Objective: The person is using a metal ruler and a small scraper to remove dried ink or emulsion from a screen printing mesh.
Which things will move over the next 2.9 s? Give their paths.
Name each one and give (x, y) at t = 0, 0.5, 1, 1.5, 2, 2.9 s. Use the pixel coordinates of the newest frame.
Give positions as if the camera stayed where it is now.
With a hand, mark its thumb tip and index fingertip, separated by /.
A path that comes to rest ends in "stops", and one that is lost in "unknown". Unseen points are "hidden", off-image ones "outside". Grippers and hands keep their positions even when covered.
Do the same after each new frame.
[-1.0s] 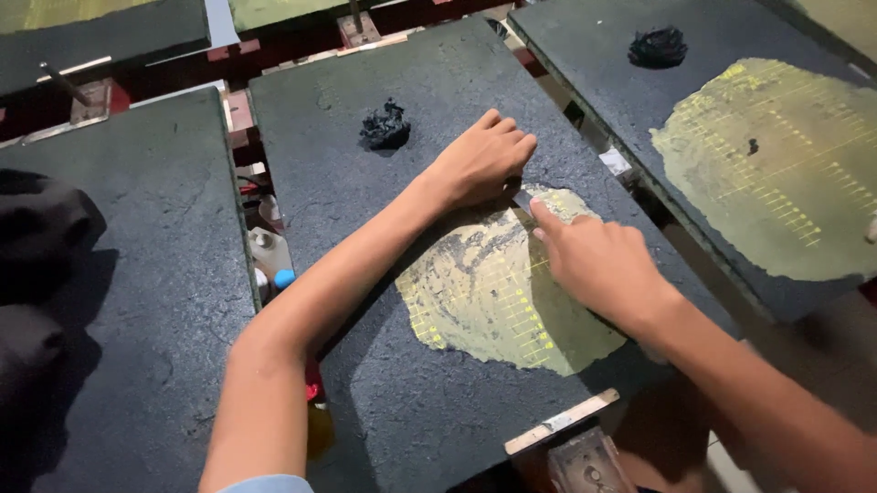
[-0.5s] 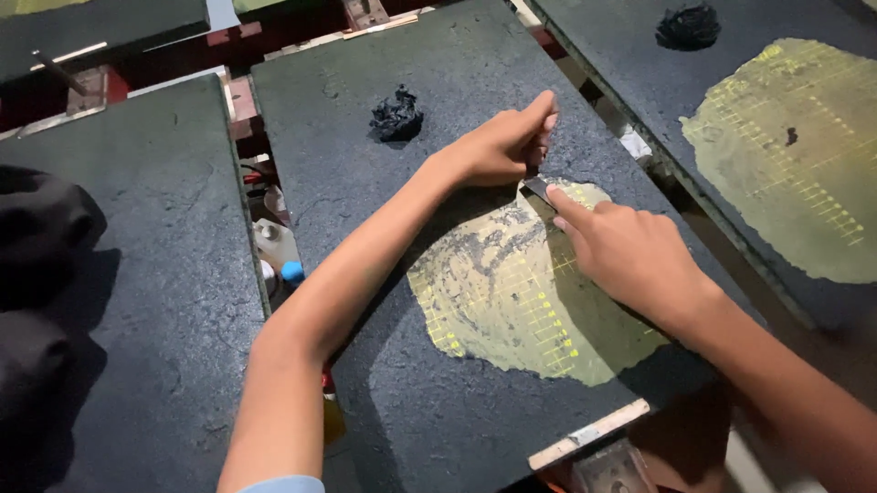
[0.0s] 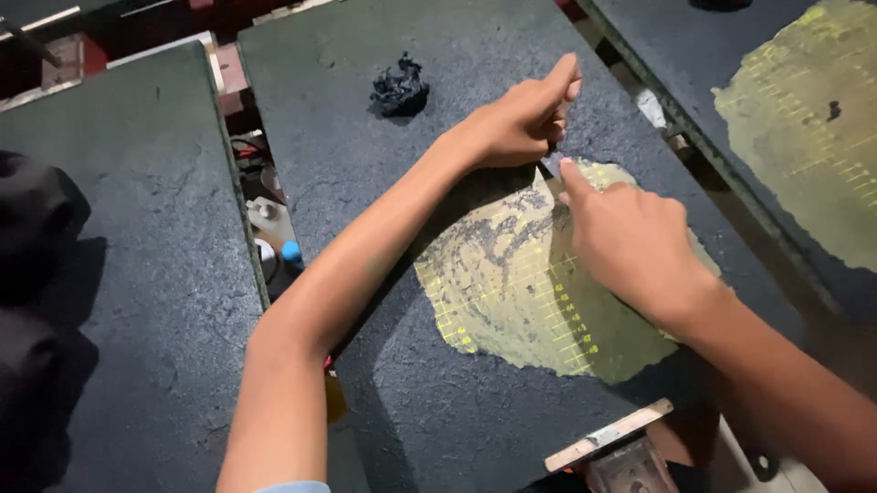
thin metal ruler used as a scraper: (554, 166) (553, 165) (562, 159) (678, 116) (666, 154) (587, 175)
left hand: (549, 133)/(570, 107) (542, 137)/(567, 102) (568, 65)/(568, 19) (462, 26)/outside (509, 30)/outside (420, 52)/(399, 72)
right hand: (571, 202)/(565, 162) (574, 199)/(565, 161) (585, 196)/(576, 160) (689, 131)/(688, 99) (652, 164)/(651, 128) (586, 203)/(595, 153)

